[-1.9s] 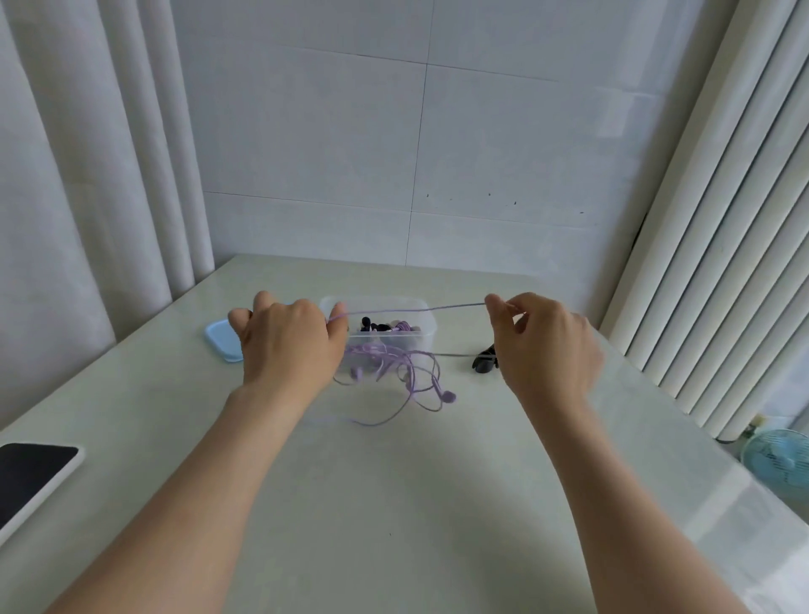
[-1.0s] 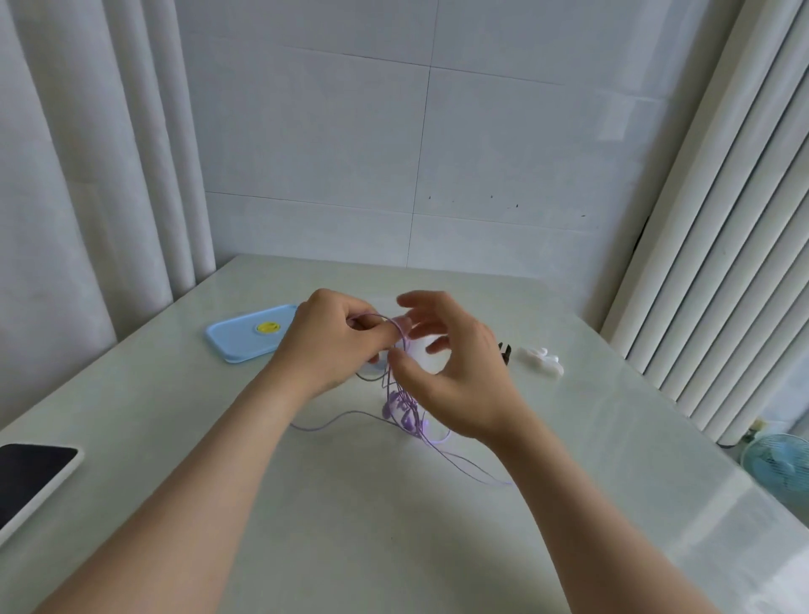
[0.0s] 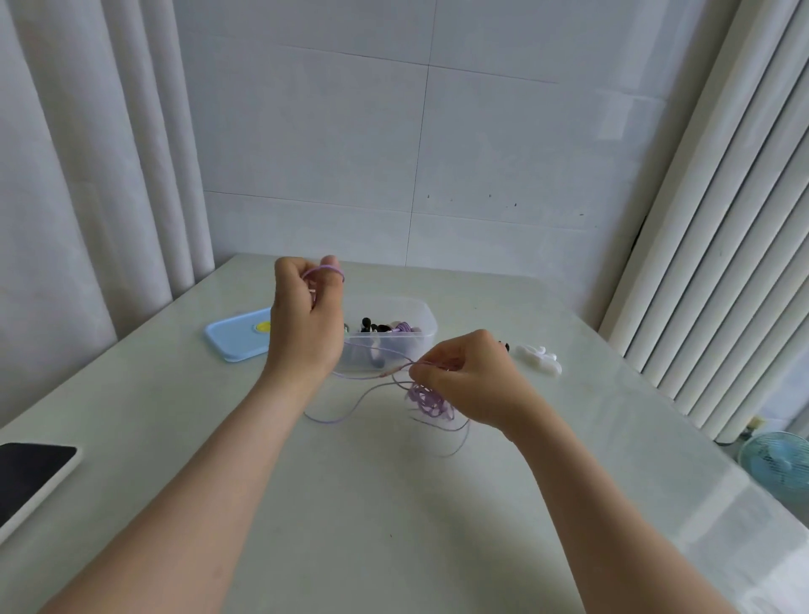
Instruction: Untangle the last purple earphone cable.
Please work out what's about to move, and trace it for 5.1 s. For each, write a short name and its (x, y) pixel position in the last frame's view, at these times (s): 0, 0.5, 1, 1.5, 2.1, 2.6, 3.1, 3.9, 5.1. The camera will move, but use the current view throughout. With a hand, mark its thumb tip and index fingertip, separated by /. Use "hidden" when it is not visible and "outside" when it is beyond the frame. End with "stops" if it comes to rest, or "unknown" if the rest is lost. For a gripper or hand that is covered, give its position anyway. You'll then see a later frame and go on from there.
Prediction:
purple wired earphones: (420, 395) (388, 407) (400, 398) (392, 425) (393, 423) (383, 355) (388, 360) (404, 338) (370, 428)
left hand: (327, 264)/(321, 278) (399, 348)/(395, 352) (381, 373)/(361, 320) (354, 368)/(372, 387) (392, 365)/(387, 364) (327, 281)/(328, 275) (356, 305)/(369, 284) (410, 333)/(391, 327) (305, 387)/(309, 372)
right hand: (416, 366)/(416, 380) (433, 321)/(428, 333) (510, 297)/(491, 295) (472, 371)/(480, 378) (370, 378)/(381, 381) (416, 385)/(402, 385) (416, 357)/(410, 343) (426, 334)/(429, 312) (523, 299)/(501, 284)

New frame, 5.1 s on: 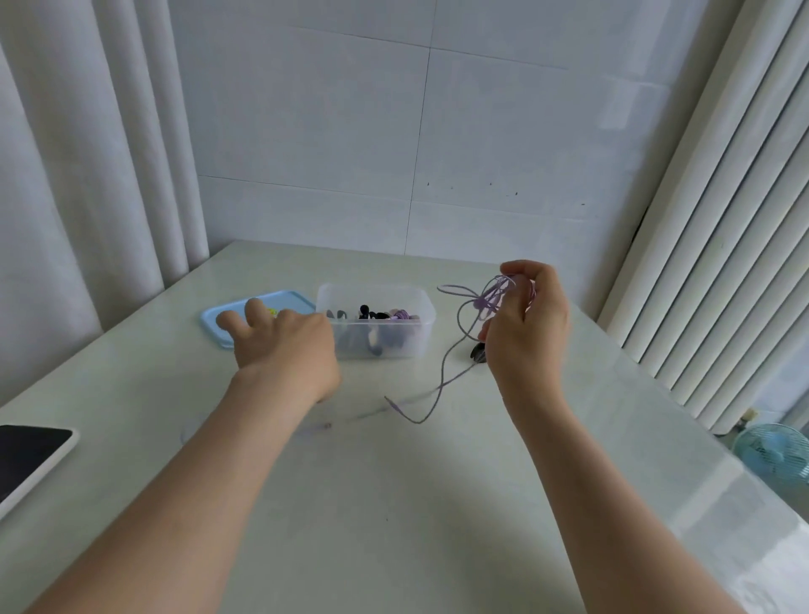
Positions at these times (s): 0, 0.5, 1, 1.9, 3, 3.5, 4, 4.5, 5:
purple wired earphones: (367, 414) (285, 397) (403, 378) (330, 399) (323, 397) (325, 405) (330, 401) (330, 393) (325, 392)
purple wired earphones: (480, 306) (472, 302) (468, 303) (432, 328) (445, 323) (432, 356) (426, 379) (444, 403) (479, 415)
left hand: (301, 372)/(306, 357) (446, 376)/(459, 382) (428, 332)/(443, 327) (382, 296)/(387, 311) (340, 279)/(334, 300) (382, 283)/(372, 301) (377, 269)/(376, 283) (375, 243)/(383, 268) (352, 249)/(343, 272)
right hand: (523, 286)/(501, 270) (517, 290)/(502, 279) (497, 301)/(493, 283) (501, 331)/(480, 325) (541, 294)/(515, 317) (501, 313)/(482, 338) (420, 332)/(412, 324) (412, 320)/(404, 348) (425, 349)/(414, 341)

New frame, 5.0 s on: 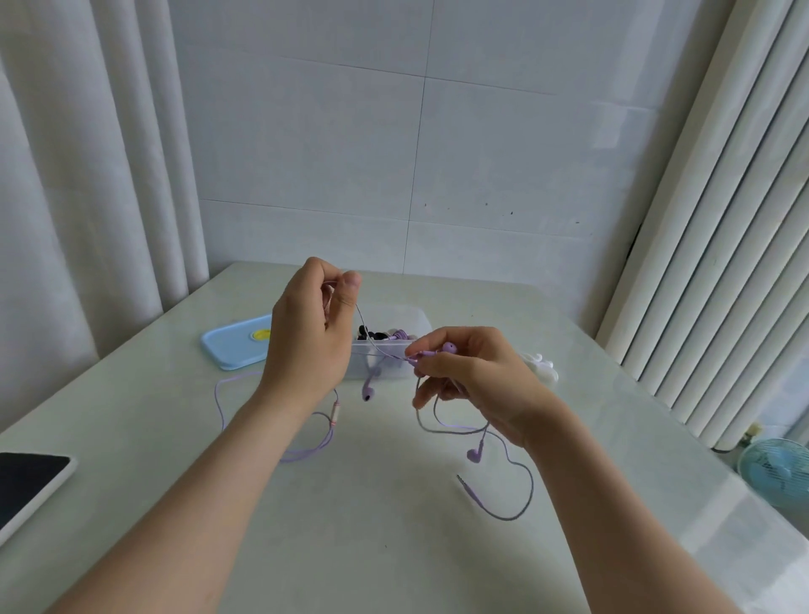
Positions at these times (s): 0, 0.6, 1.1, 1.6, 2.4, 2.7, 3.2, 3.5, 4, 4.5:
purple wired earphones: (324, 415) (322, 422) (322, 424) (325, 419) (338, 431) (339, 430) (354, 432) (359, 420) (344, 422) (327, 435)
purple wired earphones: (478, 437) (489, 432) (487, 415) (485, 406) (454, 405) (444, 397) (435, 397) (432, 396) (437, 410) (457, 431)
left hand: (350, 273)/(341, 296) (367, 338)/(375, 329) (369, 316)/(363, 331) (333, 306)/(332, 330) (421, 314)/(419, 345) (405, 324)/(411, 346) (406, 330)/(409, 340) (402, 323)/(408, 331) (392, 308)/(393, 320) (417, 340)/(421, 414)
right hand: (423, 370)/(412, 363) (458, 345)/(458, 379) (464, 340)/(450, 347) (461, 340)/(446, 361) (416, 340)/(408, 369) (420, 347)/(405, 365) (423, 349)/(414, 358) (416, 345)/(412, 332) (426, 350)/(418, 350) (470, 364)/(484, 398)

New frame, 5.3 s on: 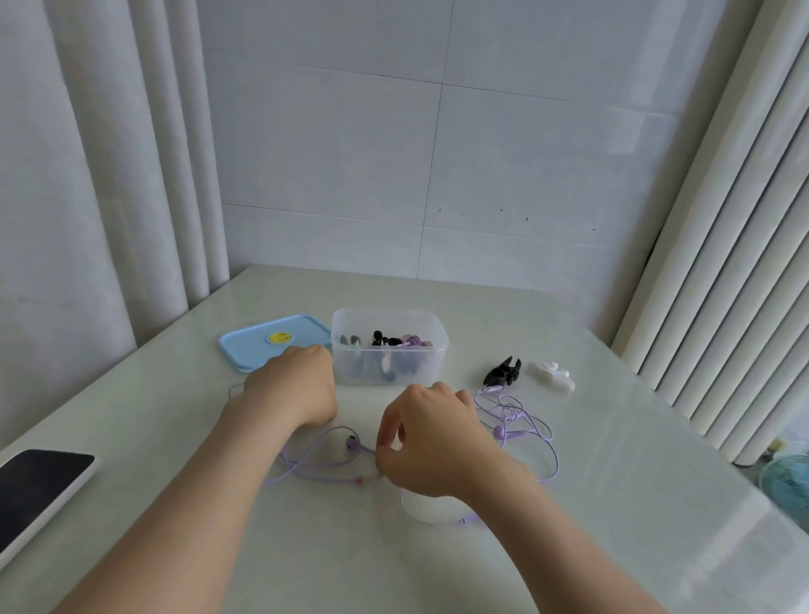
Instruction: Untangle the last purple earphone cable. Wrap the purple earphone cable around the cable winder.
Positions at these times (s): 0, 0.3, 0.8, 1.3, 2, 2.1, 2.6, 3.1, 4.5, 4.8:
purple wired earphones: (339, 458) (348, 455) (396, 472) (402, 475) (410, 470) (410, 471) (407, 470) (408, 471) (414, 464) (414, 465)
black cable winder: (502, 373) (502, 373) (501, 376) (500, 378) (454, 336) (448, 334) (437, 332) (439, 330) (426, 333) (423, 329)
left hand: (315, 404)/(323, 404) (373, 345)/(369, 351) (386, 332)/(409, 331) (413, 358)/(436, 354) (429, 337)/(438, 335) (433, 335)/(439, 331) (428, 339)/(424, 330) (432, 335)/(425, 311) (410, 313)/(413, 336) (403, 307)/(403, 334)
right hand: (385, 445)/(381, 448) (397, 426)/(430, 426) (479, 366)/(457, 358) (523, 398)/(487, 357) (450, 334)/(443, 334) (447, 332)/(436, 327) (449, 346)/(428, 322) (452, 349)/(433, 323) (429, 340)/(445, 304) (427, 339)/(449, 303)

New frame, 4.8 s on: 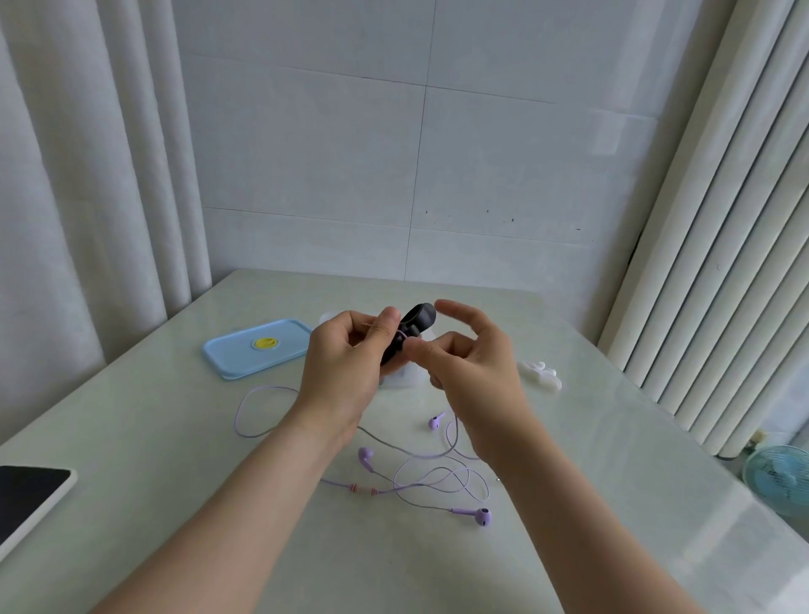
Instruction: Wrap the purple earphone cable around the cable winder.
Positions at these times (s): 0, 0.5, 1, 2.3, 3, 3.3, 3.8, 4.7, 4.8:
purple wired earphones: (402, 468) (404, 468) (403, 469) (415, 475) (414, 475) (414, 477) (432, 480) (437, 484) (437, 485)
black cable winder: (407, 332) (410, 335) (408, 348) (430, 373) (409, 337) (398, 340) (440, 388) (394, 327) (397, 336)
left hand: (389, 310)/(389, 336) (399, 319)/(405, 323) (398, 329)/(419, 343) (431, 363)/(439, 361) (402, 319)/(406, 317) (394, 318)/(395, 318) (443, 399)/(450, 368) (386, 321)/(398, 326) (392, 327)/(399, 331)
right hand: (413, 341)/(434, 305) (426, 342)/(421, 312) (427, 340)/(428, 343) (459, 324)/(449, 335) (425, 369)/(420, 389) (405, 371)/(405, 394) (502, 307)/(492, 316) (430, 394)/(419, 412) (422, 398)/(413, 417)

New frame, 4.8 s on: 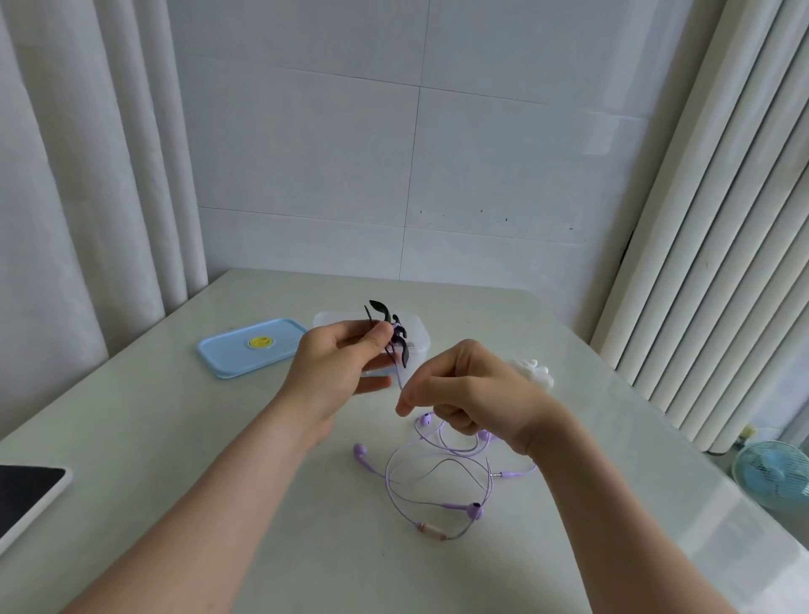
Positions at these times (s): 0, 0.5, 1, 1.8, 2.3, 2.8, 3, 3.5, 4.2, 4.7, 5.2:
purple wired earphones: (430, 481) (434, 479) (434, 478) (456, 489) (457, 484) (457, 487) (454, 490) (456, 488) (446, 481) (445, 488) (446, 489)
black cable winder: (391, 334) (430, 370) (404, 331) (429, 375) (433, 376) (429, 351) (422, 342) (390, 341) (433, 381) (416, 333) (405, 353)
left hand: (386, 326)/(393, 330) (429, 367)/(443, 350) (397, 323)/(397, 319) (426, 370)/(430, 362) (430, 369)/(438, 362) (418, 349)/(427, 332) (408, 337)/(414, 325) (387, 329)/(388, 319) (427, 379)/(442, 362) (405, 331)/(409, 315) (405, 345)/(410, 335)
right hand: (415, 395)/(406, 414) (460, 318)/(447, 344) (420, 372)/(416, 401) (467, 315)/(459, 339) (485, 301)/(468, 324) (448, 347)/(444, 372) (438, 359)/(438, 383) (418, 347)/(404, 373) (471, 322)/(460, 331) (441, 362)/(430, 374) (432, 338)/(417, 356)

